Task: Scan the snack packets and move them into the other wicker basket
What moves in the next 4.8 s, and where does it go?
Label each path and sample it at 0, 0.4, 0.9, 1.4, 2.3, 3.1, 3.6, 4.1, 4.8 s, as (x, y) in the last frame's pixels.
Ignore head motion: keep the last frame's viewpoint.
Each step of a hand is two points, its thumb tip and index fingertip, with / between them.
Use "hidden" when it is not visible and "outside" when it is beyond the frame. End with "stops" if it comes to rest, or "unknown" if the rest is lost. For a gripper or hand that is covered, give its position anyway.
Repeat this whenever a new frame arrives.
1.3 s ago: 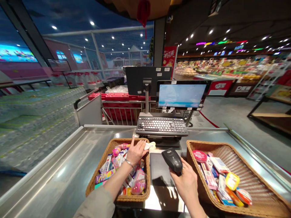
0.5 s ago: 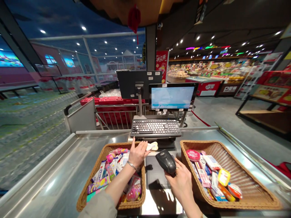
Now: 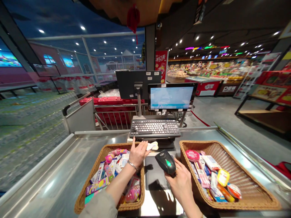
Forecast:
black barcode scanner: (166, 163) (170, 162) (188, 162) (215, 164) (224, 166) (177, 156) (163, 160) (156, 164) (153, 166)
small white and pale yellow packet: (153, 146) (156, 146) (169, 146) (185, 151) hidden hidden hidden hidden hidden
left hand: (150, 149)/(150, 143) (153, 149)/(153, 142) (165, 148)/(166, 141) (180, 151)/(183, 145) (187, 160)/(192, 149) (155, 166)/(155, 150) (133, 168)/(133, 154) (119, 175)/(124, 164) (119, 176)/(122, 172)
right hand: (169, 172)/(167, 167) (172, 172)/(171, 165) (188, 170)/(189, 163) (210, 169)/(212, 170) (218, 169)/(221, 176) (175, 162)/(176, 162) (162, 168)/(163, 164) (156, 172)/(157, 169) (155, 175)/(154, 173)

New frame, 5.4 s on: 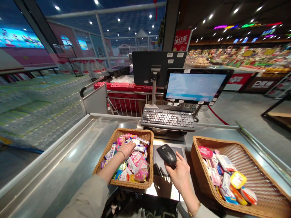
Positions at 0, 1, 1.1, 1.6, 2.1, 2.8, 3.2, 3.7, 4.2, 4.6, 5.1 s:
black barcode scanner: (167, 155) (168, 153) (168, 153) (171, 154) (172, 155) (172, 154) (173, 154) (184, 154) (201, 158) (218, 164) (249, 177)
long white and blue snack bar: (135, 143) (152, 138) (154, 138) (160, 139) (162, 139) (163, 138) (164, 137) (170, 136) (184, 140) (199, 144) (197, 154)
left hand: (134, 149)/(136, 147) (145, 142)/(147, 138) (147, 142)/(150, 139) (153, 141)/(155, 131) (156, 140)/(158, 130) (157, 139)/(160, 130) (157, 139)/(160, 134) (163, 139)/(166, 137) (177, 140)/(181, 139) (191, 142)/(196, 143) (209, 152)/(217, 157)
right hand: (168, 164)/(167, 160) (170, 162)/(169, 156) (171, 163)/(170, 156) (175, 163)/(174, 158) (176, 164)/(175, 160) (177, 164)/(175, 160) (177, 164)/(175, 159) (188, 163)/(187, 157) (202, 166)/(204, 159) (217, 169)/(225, 163) (247, 184)/(254, 180)

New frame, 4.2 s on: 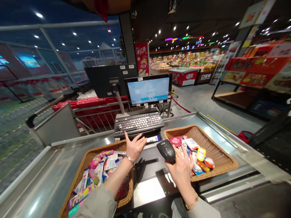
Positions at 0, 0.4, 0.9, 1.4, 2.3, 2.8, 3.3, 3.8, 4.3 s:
black barcode scanner: (166, 151) (179, 150) (199, 152) (190, 150) (146, 153) (141, 156) (143, 157) stops
long white and blue snack bar: (153, 139) (163, 139) (164, 148) (171, 150) (185, 154) stops
pink candy stick with green end: (94, 177) (94, 177) (94, 177) (94, 177) (94, 177) hidden hidden hidden (97, 168)
left hand: (146, 142)/(149, 141) (157, 140)/(161, 139) (172, 143)/(178, 144) (162, 143)/(168, 137) (115, 167)/(118, 157) (91, 177)/(99, 166) (92, 176)/(97, 175) (102, 168)/(104, 166) (97, 168)/(99, 165)
right hand: (168, 158)/(169, 151) (179, 155)/(183, 148) (198, 157)/(202, 152) (189, 155)/(194, 149) (148, 161)/(148, 155) (143, 164)/(143, 160) (143, 164)/(145, 162) stops

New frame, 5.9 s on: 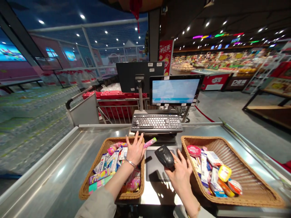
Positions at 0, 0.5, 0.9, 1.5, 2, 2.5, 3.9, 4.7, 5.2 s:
black barcode scanner: (165, 157) (165, 157) (165, 157) (172, 157) (185, 159) (205, 163) (187, 154) (164, 156) (159, 159)
pink candy stick with green end: (150, 142) (150, 142) (151, 142) (156, 141) (167, 141) (180, 143) hidden (200, 172) (200, 172)
left hand: (146, 147)/(145, 145) (146, 147)/(145, 145) (146, 146)/(146, 145) (152, 145)/(151, 142) (163, 145)/(161, 142) (175, 144)/(175, 142) (154, 148)/(157, 140) (124, 159)/(125, 151) (126, 169)/(129, 159)
right hand: (168, 166)/(167, 159) (168, 166)/(167, 159) (169, 166)/(167, 160) (174, 166)/(174, 158) (186, 168)/(187, 160) (205, 171)/(209, 164) (187, 160)/(189, 156) (164, 164)/(166, 160) (159, 168)/(161, 164)

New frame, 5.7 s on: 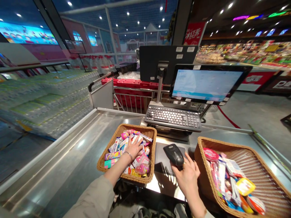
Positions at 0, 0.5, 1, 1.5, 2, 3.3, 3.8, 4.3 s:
black barcode scanner: (174, 155) (173, 154) (171, 152) (172, 152) (174, 153) (185, 155) (191, 157) (193, 159)
flat pink candy box: (140, 154) (140, 154) (140, 154) (131, 144) (132, 143) (164, 138) (172, 140) (175, 140)
left hand: (142, 153)/(142, 150) (131, 137)/(130, 139) (124, 137)/(124, 137) (130, 148)/(129, 137) (130, 147)/(129, 138) (158, 143)/(159, 131) (165, 144)/(167, 131) (168, 144)/(170, 131)
right hand: (174, 164)/(175, 161) (173, 162)/(174, 160) (171, 160)/(172, 159) (171, 160)/(173, 158) (174, 162)/(175, 159) (186, 164)/(186, 157) (192, 168)/(192, 160) (194, 170)/(194, 161)

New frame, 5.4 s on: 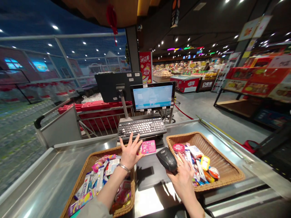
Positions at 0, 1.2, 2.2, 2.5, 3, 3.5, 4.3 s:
black barcode scanner: (167, 159) (216, 165) (185, 155) (166, 156) (150, 162) (142, 167) (142, 165)
flat pink candy box: (148, 147) (183, 149) hidden hidden hidden hidden hidden
left hand: (144, 152)/(143, 141) (176, 153)/(179, 140) (150, 150)/(151, 140) (130, 160)/(130, 150) (108, 177)/(107, 166) (98, 186)/(102, 174) (106, 173)/(101, 172)
right hand: (169, 170)/(169, 161) (212, 171)/(217, 169) (183, 161)/(187, 156) (165, 163)/(168, 159) (149, 170)/(152, 167) (142, 176)/(145, 172) (142, 173)/(145, 170)

